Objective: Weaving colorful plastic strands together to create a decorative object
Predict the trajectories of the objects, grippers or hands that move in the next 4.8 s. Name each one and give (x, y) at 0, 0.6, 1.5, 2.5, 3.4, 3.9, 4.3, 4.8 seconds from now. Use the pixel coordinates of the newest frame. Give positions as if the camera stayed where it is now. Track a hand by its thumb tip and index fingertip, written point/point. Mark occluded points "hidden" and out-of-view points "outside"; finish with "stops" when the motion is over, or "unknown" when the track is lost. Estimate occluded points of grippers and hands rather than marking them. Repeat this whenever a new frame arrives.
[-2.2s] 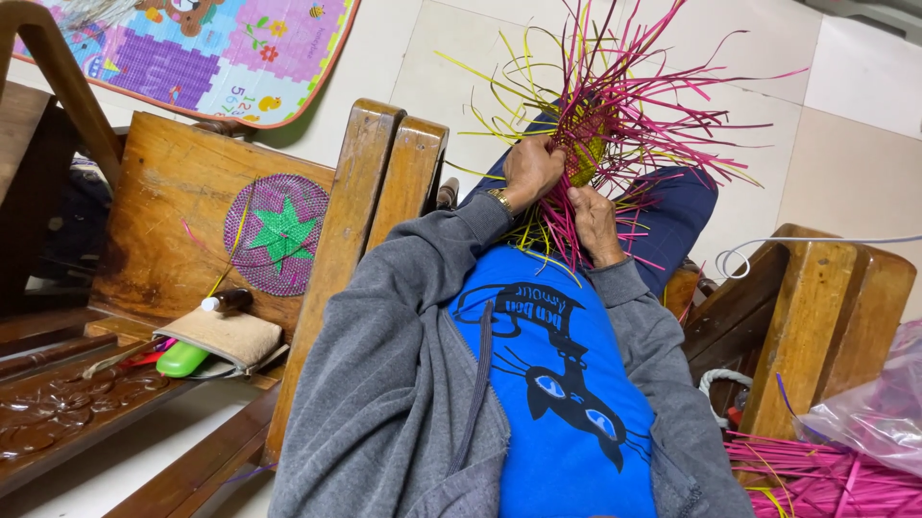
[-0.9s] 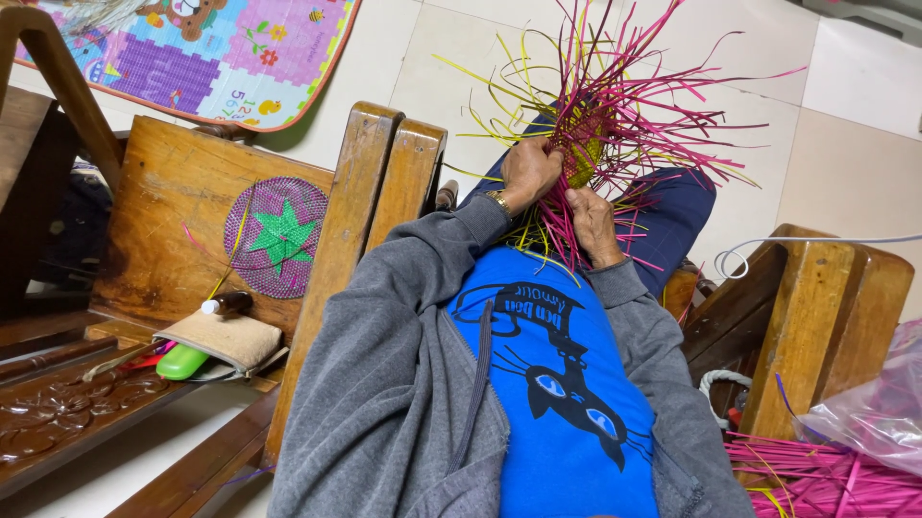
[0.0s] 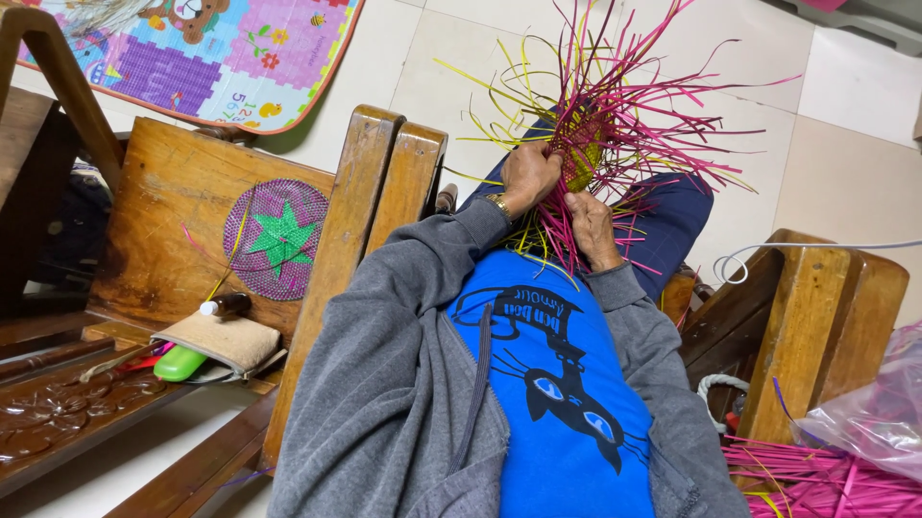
pink and yellow woven strand piece: (581, 152) (581, 149) (607, 172) (577, 168) (613, 140) (620, 145) (622, 147) (614, 149)
left hand: (558, 154)/(554, 162) (558, 155)/(556, 159) (592, 170)/(596, 169) (588, 158)/(572, 156) (583, 165)/(588, 162) (586, 159)/(582, 163) (580, 158)/(580, 164) (574, 163)/(573, 169)
right hand: (569, 192)/(570, 212) (569, 194)/(570, 212) (594, 202)/(587, 216) (548, 247)/(549, 237) (604, 147)/(598, 146) (597, 136)/(589, 138) (601, 143)/(599, 147) (633, 127)/(623, 125)

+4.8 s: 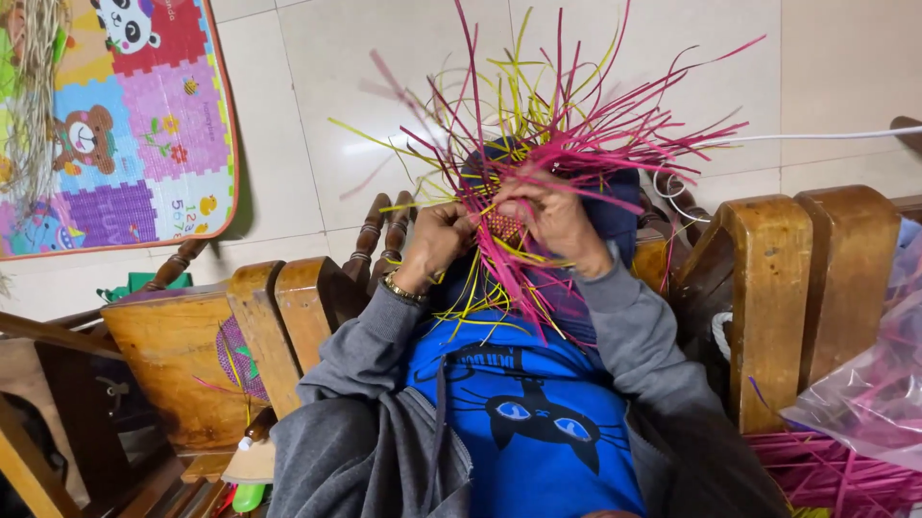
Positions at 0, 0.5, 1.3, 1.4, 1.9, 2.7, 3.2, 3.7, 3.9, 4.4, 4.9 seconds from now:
pink and yellow woven strand piece: (507, 206) (503, 205) (505, 203) (504, 199) (512, 187) (520, 198) (530, 191) stops
left hand: (480, 218)/(482, 224) (474, 219)/(478, 224) (475, 218)/(479, 224) (474, 220)/(477, 227) (492, 213)/(485, 217) (492, 205)/(494, 205) (509, 220)/(506, 205) (499, 206)/(510, 199) (495, 204)/(498, 210) (507, 197)/(513, 191) (507, 203)/(507, 191)
right hand: (505, 205)/(496, 198) (496, 199)/(496, 189) (497, 212)/(489, 196) (493, 214)/(483, 204) (499, 203)/(489, 194) (506, 193)/(502, 186) (506, 208)/(511, 205) (508, 203)/(510, 195) (512, 213)/(504, 209) (521, 190)/(518, 192) (534, 196)/(522, 209)

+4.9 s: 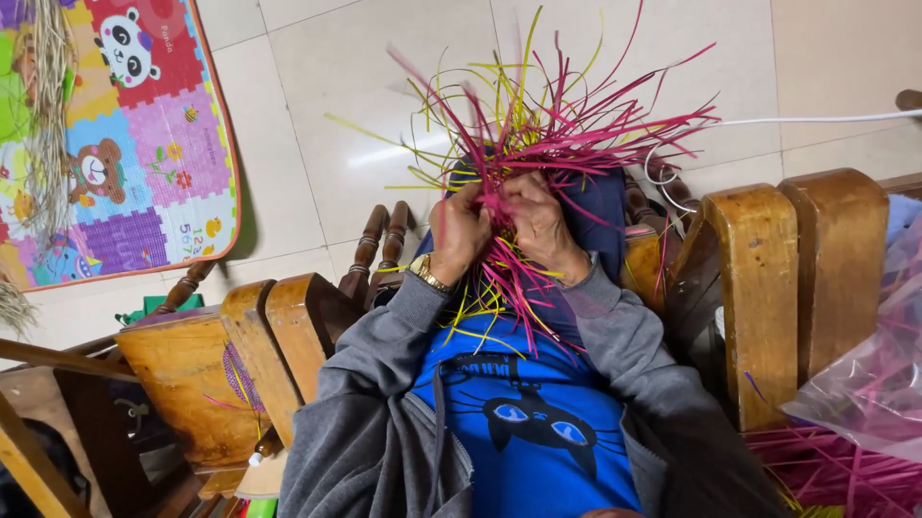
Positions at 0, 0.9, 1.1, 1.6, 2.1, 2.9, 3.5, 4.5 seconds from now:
left hand: (490, 208)/(489, 195) (468, 219)/(464, 219) (465, 217)/(473, 218) (473, 221)/(479, 217) (468, 219)/(478, 214) (474, 208)/(479, 211) (467, 215)/(465, 221) (464, 232)/(443, 201)
right hand: (510, 199)/(500, 214) (495, 213)/(488, 209) (481, 220)/(473, 217) (483, 218)/(475, 223) (484, 213)/(466, 219) (480, 210)/(469, 204) (475, 234)/(484, 214) (467, 246)/(463, 190)

